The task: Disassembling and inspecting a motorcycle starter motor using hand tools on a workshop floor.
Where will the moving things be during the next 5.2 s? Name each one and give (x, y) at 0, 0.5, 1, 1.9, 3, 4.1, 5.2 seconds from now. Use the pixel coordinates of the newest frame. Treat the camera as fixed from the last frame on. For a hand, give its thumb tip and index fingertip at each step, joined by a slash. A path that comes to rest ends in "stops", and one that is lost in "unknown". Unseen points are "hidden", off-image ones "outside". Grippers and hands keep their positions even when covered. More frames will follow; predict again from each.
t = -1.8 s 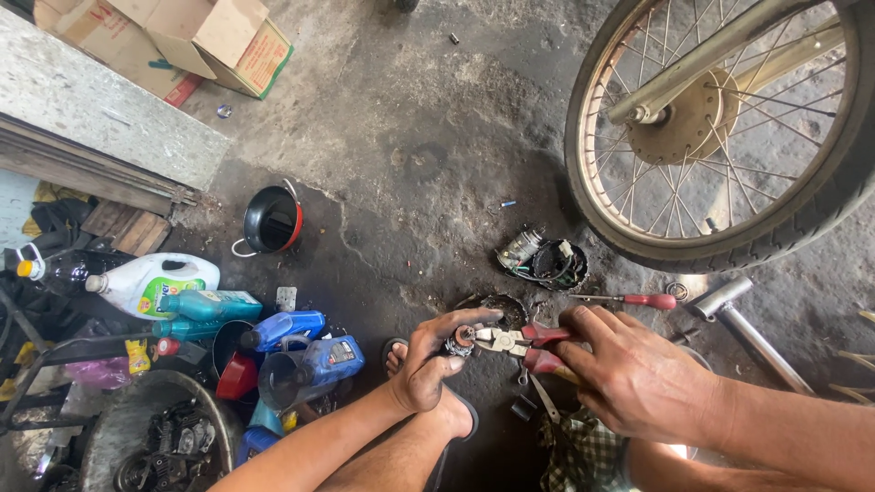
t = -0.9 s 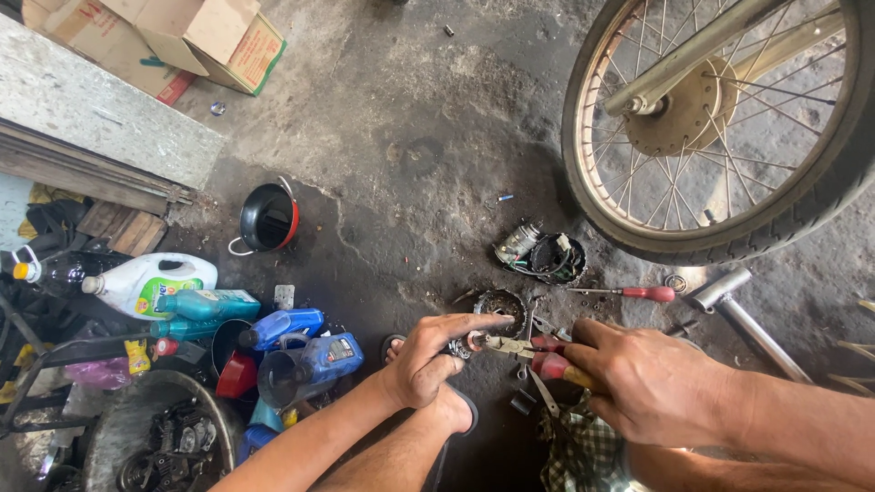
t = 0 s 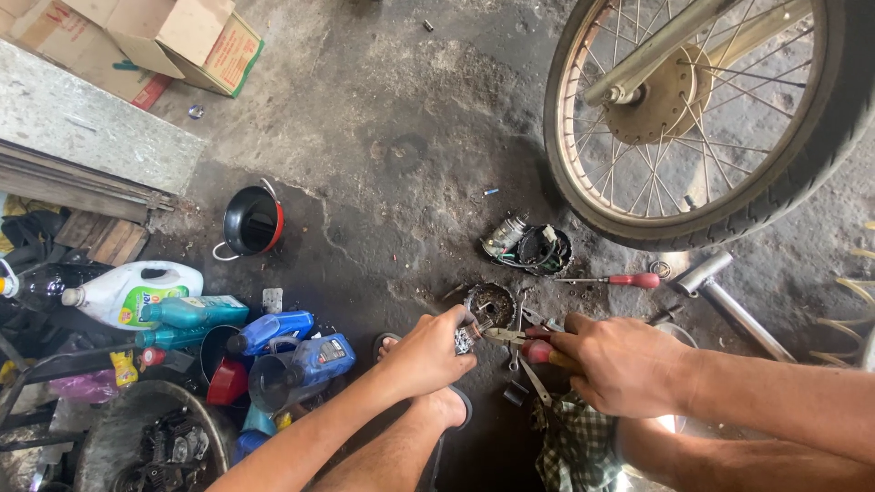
starter motor armature: (463, 338) (467, 374) (450, 355) (451, 354) (456, 374) (458, 353) (428, 336)
red-handled cutting pliers: (533, 344) (580, 304) (536, 353) (524, 341) (519, 354) (524, 343) (574, 301)
left hand: (471, 359)/(470, 326) (473, 404)/(481, 387) (472, 385)/(464, 370) (459, 378)/(466, 342) (458, 403)/(460, 396) (464, 374)/(462, 346) (426, 328)/(427, 316)
right hand: (577, 382)/(549, 339) (617, 334)/(591, 304) (590, 388)/(559, 353) (588, 359)/(556, 322) (575, 372)/(544, 336) (567, 353)/(563, 338) (576, 332)/(591, 336)

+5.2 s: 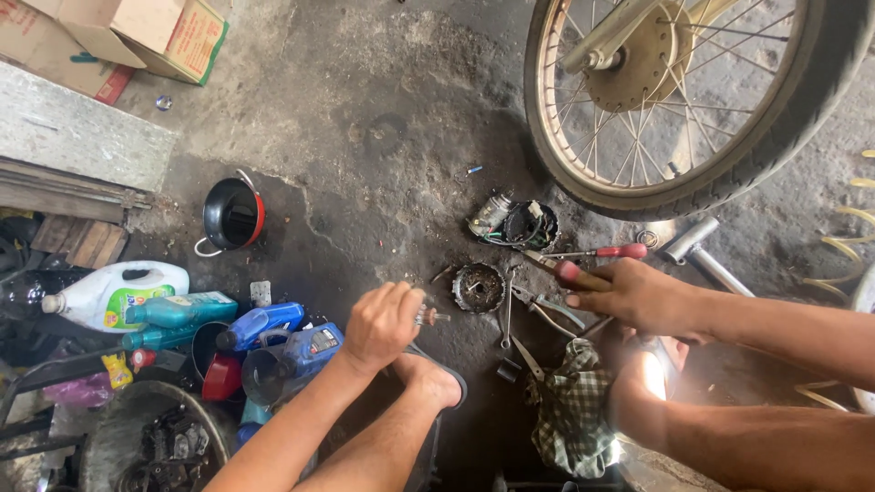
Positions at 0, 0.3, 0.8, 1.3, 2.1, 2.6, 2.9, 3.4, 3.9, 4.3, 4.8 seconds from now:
starter motor armature: (418, 314) (426, 326) (439, 320) (443, 312) (449, 314) (453, 308) (453, 359) (440, 320) (450, 319) stops
red-handled cutting pliers: (566, 273) (537, 315) (514, 324) (513, 309) (523, 303) (526, 312) (575, 268) (546, 314) (529, 312) (522, 302) (521, 302)
left hand: (416, 307)/(417, 294) (424, 308)/(423, 297) (425, 306)/(427, 303) (424, 299)/(429, 301) (472, 331)/(451, 310) (454, 320)/(441, 303) (443, 353)/(444, 348) (464, 331)/(453, 310) (471, 333)/(462, 310) (462, 334)/(457, 309) (460, 336)/(450, 313)
right hand: (568, 304)/(584, 307) (556, 345)/(566, 329) (547, 343)/(536, 312) (552, 330)/(542, 297) (558, 323)/(555, 302) (539, 342)/(566, 332) (585, 303)/(592, 301) (565, 348)/(578, 354) (555, 346)/(537, 311) (569, 315)/(542, 287) (572, 313)/(550, 284)

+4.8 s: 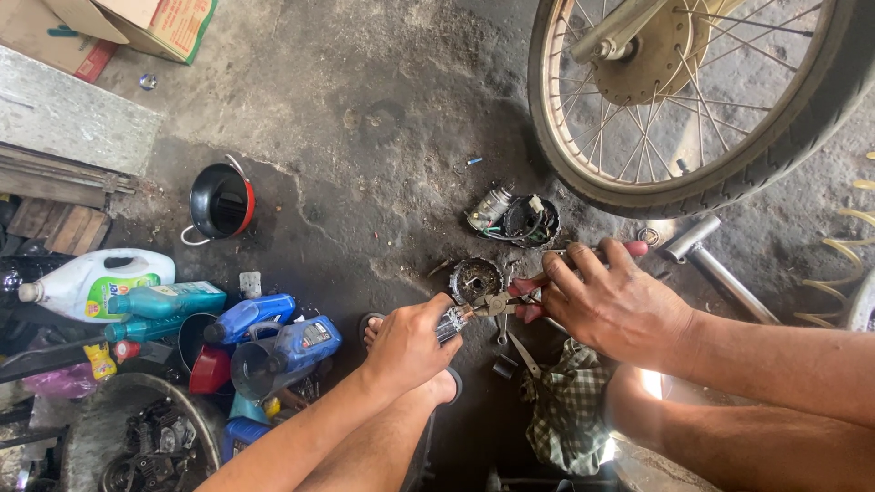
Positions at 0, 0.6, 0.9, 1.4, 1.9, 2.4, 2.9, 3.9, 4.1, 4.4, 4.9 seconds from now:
starter motor armature: (450, 323) (437, 319) (438, 328) (438, 324) (444, 305) (446, 312) (456, 318) (456, 319) (457, 319) (456, 316) (451, 310)
left hand: (459, 335)/(449, 312) (455, 322)/(442, 302) (441, 321)/(438, 300) (444, 311)/(437, 297) (474, 311)/(452, 292) (478, 317)/(459, 298) (488, 334)/(479, 308) (481, 335)/(486, 320) (483, 336)/(486, 320) (488, 333)/(481, 317) (488, 325)/(464, 296)
right hand: (574, 312)/(552, 283) (553, 321)/(558, 294) (557, 340)/(539, 301) (551, 340)/(536, 302) (552, 339)/(533, 296) (554, 340)/(536, 297) (552, 332)/(528, 292) (552, 338)/(528, 298) (553, 338)/(528, 298) (549, 337)/(527, 300) (546, 347)/(527, 310)

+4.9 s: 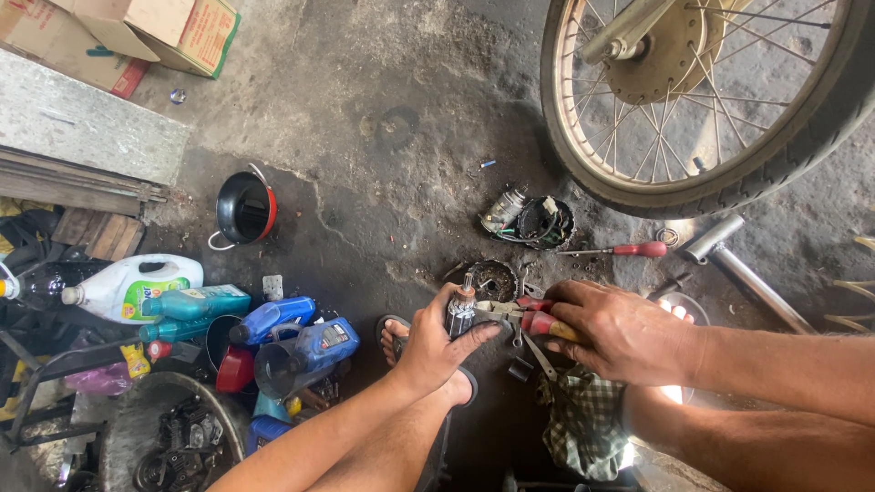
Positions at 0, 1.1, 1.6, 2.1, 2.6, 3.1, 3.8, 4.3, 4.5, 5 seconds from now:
red-handled cutting pliers: (533, 314) (532, 329) (533, 332) (534, 325) (537, 333) (536, 328) (538, 321) (533, 319) (534, 339) (529, 355)
left hand: (496, 330)/(473, 301) (499, 332)/(475, 297) (501, 338)/(472, 306) (496, 330)/(474, 301) (492, 333)/(472, 299) (497, 336)/(474, 297) (486, 326)/(473, 295) (484, 327)/(457, 292) (483, 325)/(461, 291) (463, 325)/(462, 289)
right hand: (554, 353)/(535, 315) (537, 358)/(571, 366) (536, 360)/(568, 379) (544, 353)/(572, 356) (551, 364)/(562, 353) (550, 359)/(573, 353) (558, 354)/(560, 337) (546, 354)/(572, 348) (546, 360)/(539, 371) (548, 364)/(534, 381)

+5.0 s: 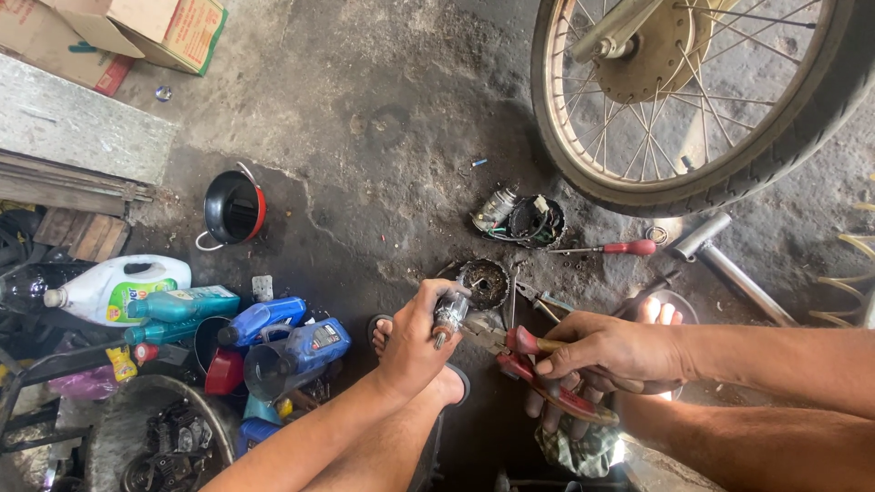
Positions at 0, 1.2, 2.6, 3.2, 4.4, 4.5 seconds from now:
starter motor armature: (450, 314) (446, 319) (423, 326) (439, 342) (446, 346) (446, 348)
red-handled cutting pliers: (522, 354) (529, 350) (513, 318) (517, 324) stops
left hand: (457, 325)/(456, 289) (474, 339)/(449, 307) (401, 286)/(432, 314) (432, 348)/(450, 323) (455, 351)/(440, 323) (472, 381)/(441, 326)
right hand: (542, 363)/(528, 380) (549, 383)/(570, 388) (550, 350)/(543, 315) (558, 352)/(543, 317) (558, 355)/(541, 313) (555, 352)/(540, 311)

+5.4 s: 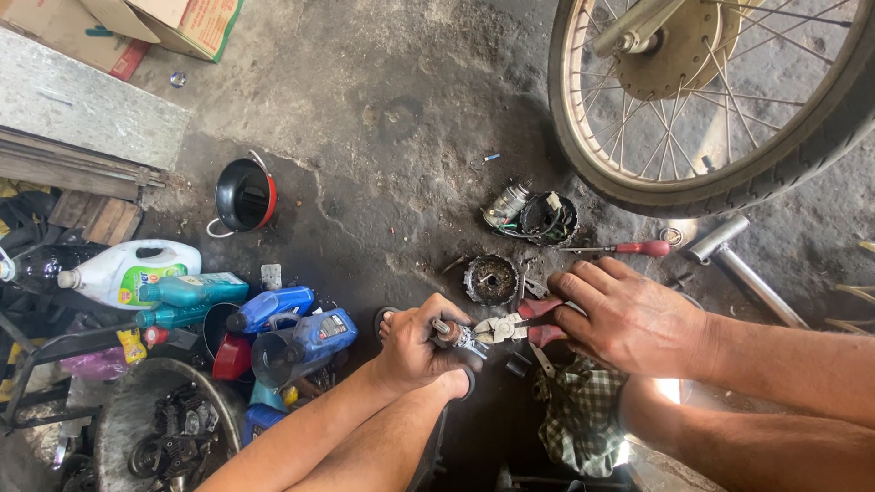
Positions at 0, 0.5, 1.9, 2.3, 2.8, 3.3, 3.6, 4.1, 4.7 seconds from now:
starter motor armature: (462, 342) (465, 344) (425, 306) (415, 312) (434, 317) (445, 321) (438, 320) (433, 316) (430, 342)
red-handled cutting pliers: (533, 323) (533, 318) (548, 323) (554, 315) (569, 314) (584, 273) stops
left hand: (481, 364)/(462, 322) (463, 313)/(461, 318) (399, 273)/(426, 282) (390, 273)/(413, 286) (436, 294)/(434, 283) (450, 308)/(446, 293) (439, 299)/(436, 286) (436, 294)/(434, 279) (449, 337)/(441, 320)
right hand: (570, 345)/(564, 311) (579, 334)/(570, 302) (603, 331)/(583, 304) (582, 339)/(580, 307) (567, 344)/(599, 352) (524, 347)/(516, 326) (532, 342)/(517, 333) (534, 336)/(514, 331) (529, 347)/(522, 346)

